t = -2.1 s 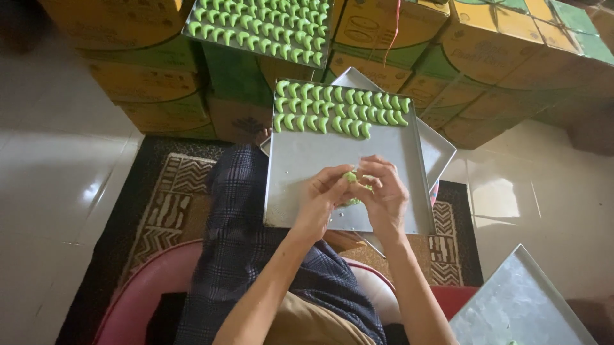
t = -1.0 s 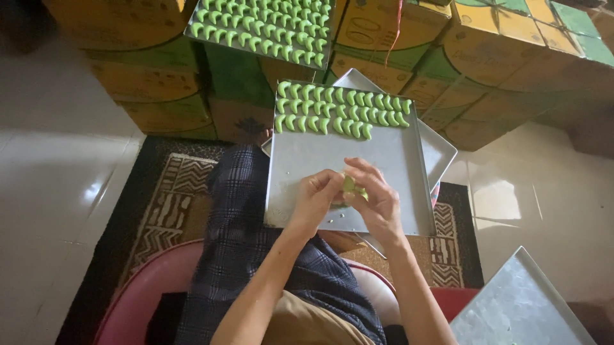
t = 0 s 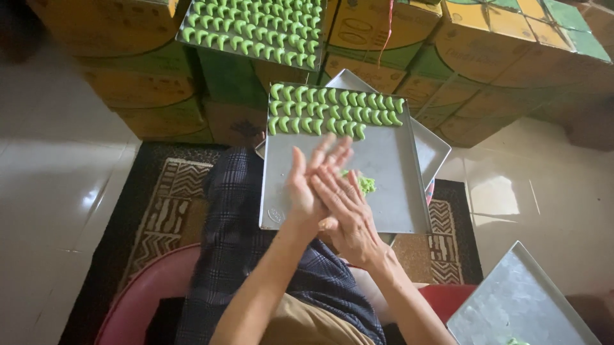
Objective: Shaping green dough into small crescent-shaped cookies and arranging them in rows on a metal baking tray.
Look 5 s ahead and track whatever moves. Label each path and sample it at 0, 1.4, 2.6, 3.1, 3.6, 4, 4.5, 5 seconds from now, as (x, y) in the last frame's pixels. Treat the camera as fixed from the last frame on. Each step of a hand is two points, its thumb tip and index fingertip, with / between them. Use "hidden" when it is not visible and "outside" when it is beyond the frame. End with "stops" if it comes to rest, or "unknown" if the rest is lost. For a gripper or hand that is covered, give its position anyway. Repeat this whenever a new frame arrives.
small green dough piece: hidden hidden (344, 179) (342, 177) (388, 135) (375, 134) stops
left hand: (290, 149)/(331, 131) (275, 145)/(315, 125) (335, 169)/(344, 165) (333, 174)/(342, 170) (320, 172)/(325, 166) (313, 182)/(320, 173) stops
right hand: (316, 233)/(313, 178) (326, 255)/(310, 200) (345, 181)/(346, 171) (349, 179)/(351, 170) (394, 138)/(398, 126) (378, 127)/(379, 123) (381, 124)/(381, 120) (381, 143)/(382, 138)

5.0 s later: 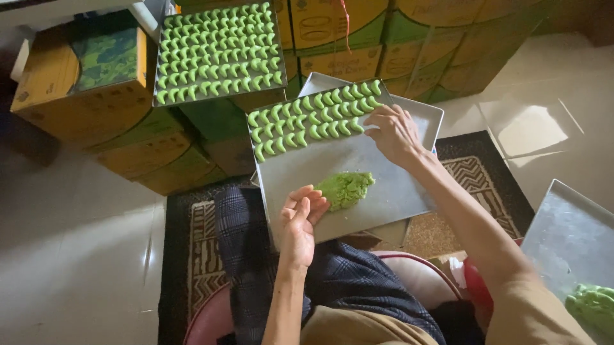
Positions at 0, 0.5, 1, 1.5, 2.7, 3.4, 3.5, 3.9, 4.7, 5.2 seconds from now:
small green dough piece: hidden hidden (371, 176) (369, 170) hidden hidden hidden hidden hidden (320, 192)
left hand: (306, 198)/(311, 187) (308, 196)/(312, 187) (309, 199)/(311, 190) (314, 198)/(316, 187) (293, 152)/(324, 130) (289, 161)/(323, 138) (270, 156)/(307, 128) (269, 157)/(300, 130) (277, 158)/(313, 133) (285, 156)/(320, 133)
right hand: (366, 132)/(366, 126) (362, 179)/(361, 173) (375, 172)/(368, 169) (376, 171)/(374, 168) (315, 226)/(302, 177) (316, 223)/(305, 178) (330, 221)/(310, 191) (332, 239)/(312, 201) (334, 238)/(308, 199) (327, 197)/(317, 177)

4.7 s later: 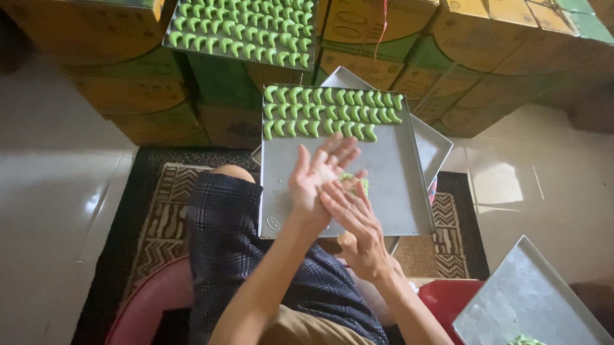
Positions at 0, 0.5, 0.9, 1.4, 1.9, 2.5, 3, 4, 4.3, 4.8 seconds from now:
small green dough piece: hidden (332, 193) (349, 179) (350, 182) (385, 141) (374, 136) stops
small green dough piece: hidden hidden hidden hidden hidden hidden hidden (364, 180) (361, 179) (350, 183)
left hand: (297, 144)/(338, 129) (305, 145)/(346, 132) (343, 168)/(350, 167) (348, 180)/(353, 172) (315, 187)/(323, 177) (314, 189)/(322, 180) (313, 189)/(319, 180) (317, 191)/(322, 181) (333, 185)/(341, 173) (339, 183)/(343, 182)
right hand: (344, 245)/(321, 196) (336, 199)/(334, 176) (352, 179)/(353, 167) (360, 179)/(359, 169) (390, 138)/(391, 131) (392, 129)/(390, 119) (383, 143)/(384, 135) (366, 185)/(363, 174) (362, 186)/(361, 176) (346, 185)/(349, 163)

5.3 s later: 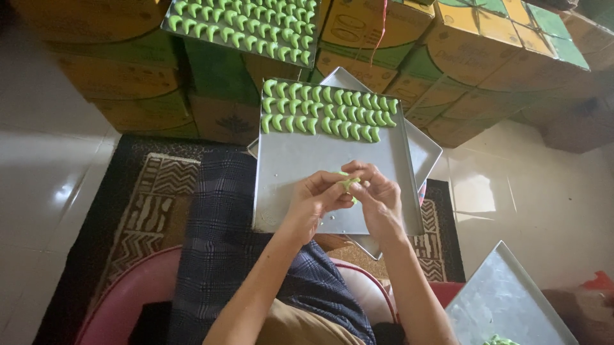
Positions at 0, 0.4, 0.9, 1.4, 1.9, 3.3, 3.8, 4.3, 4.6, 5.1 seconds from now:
small green dough piece: (350, 182) (354, 181) (344, 185) (347, 175) hidden hidden hidden (325, 194) (342, 183) (340, 186)
left hand: (345, 183)/(348, 178) (325, 175)/(334, 167) (336, 178)/(342, 177) (345, 166)/(356, 176) (293, 144)/(332, 131) (295, 147)/(336, 132) (290, 146)/(328, 130) (301, 148)/(339, 133) (327, 169)/(338, 165) (333, 185)/(340, 180)
right hand: (346, 183)/(345, 181) (360, 177)/(352, 176) (340, 191)/(341, 175) (344, 176)/(344, 165) (320, 221)/(316, 171) (322, 242)/(319, 183) (331, 248)/(313, 191) (326, 198)/(326, 183) (343, 187)/(346, 175) (347, 187)/(347, 177)

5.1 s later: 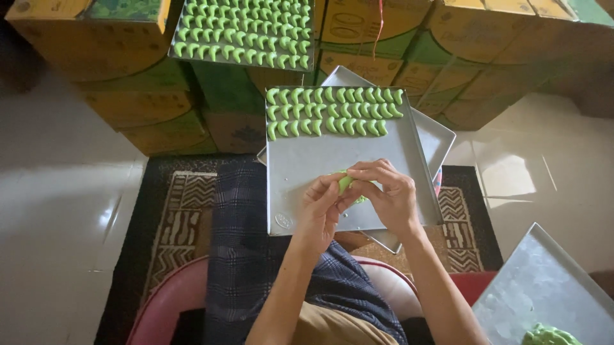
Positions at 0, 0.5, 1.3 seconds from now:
small green dough piece: (344, 182) (376, 159) (389, 127)
left hand: (337, 182)/(344, 176) (321, 179)/(332, 165) (302, 182)/(313, 170)
right hand: (351, 182)/(349, 172) (384, 153)/(382, 148) (389, 124)/(389, 118)

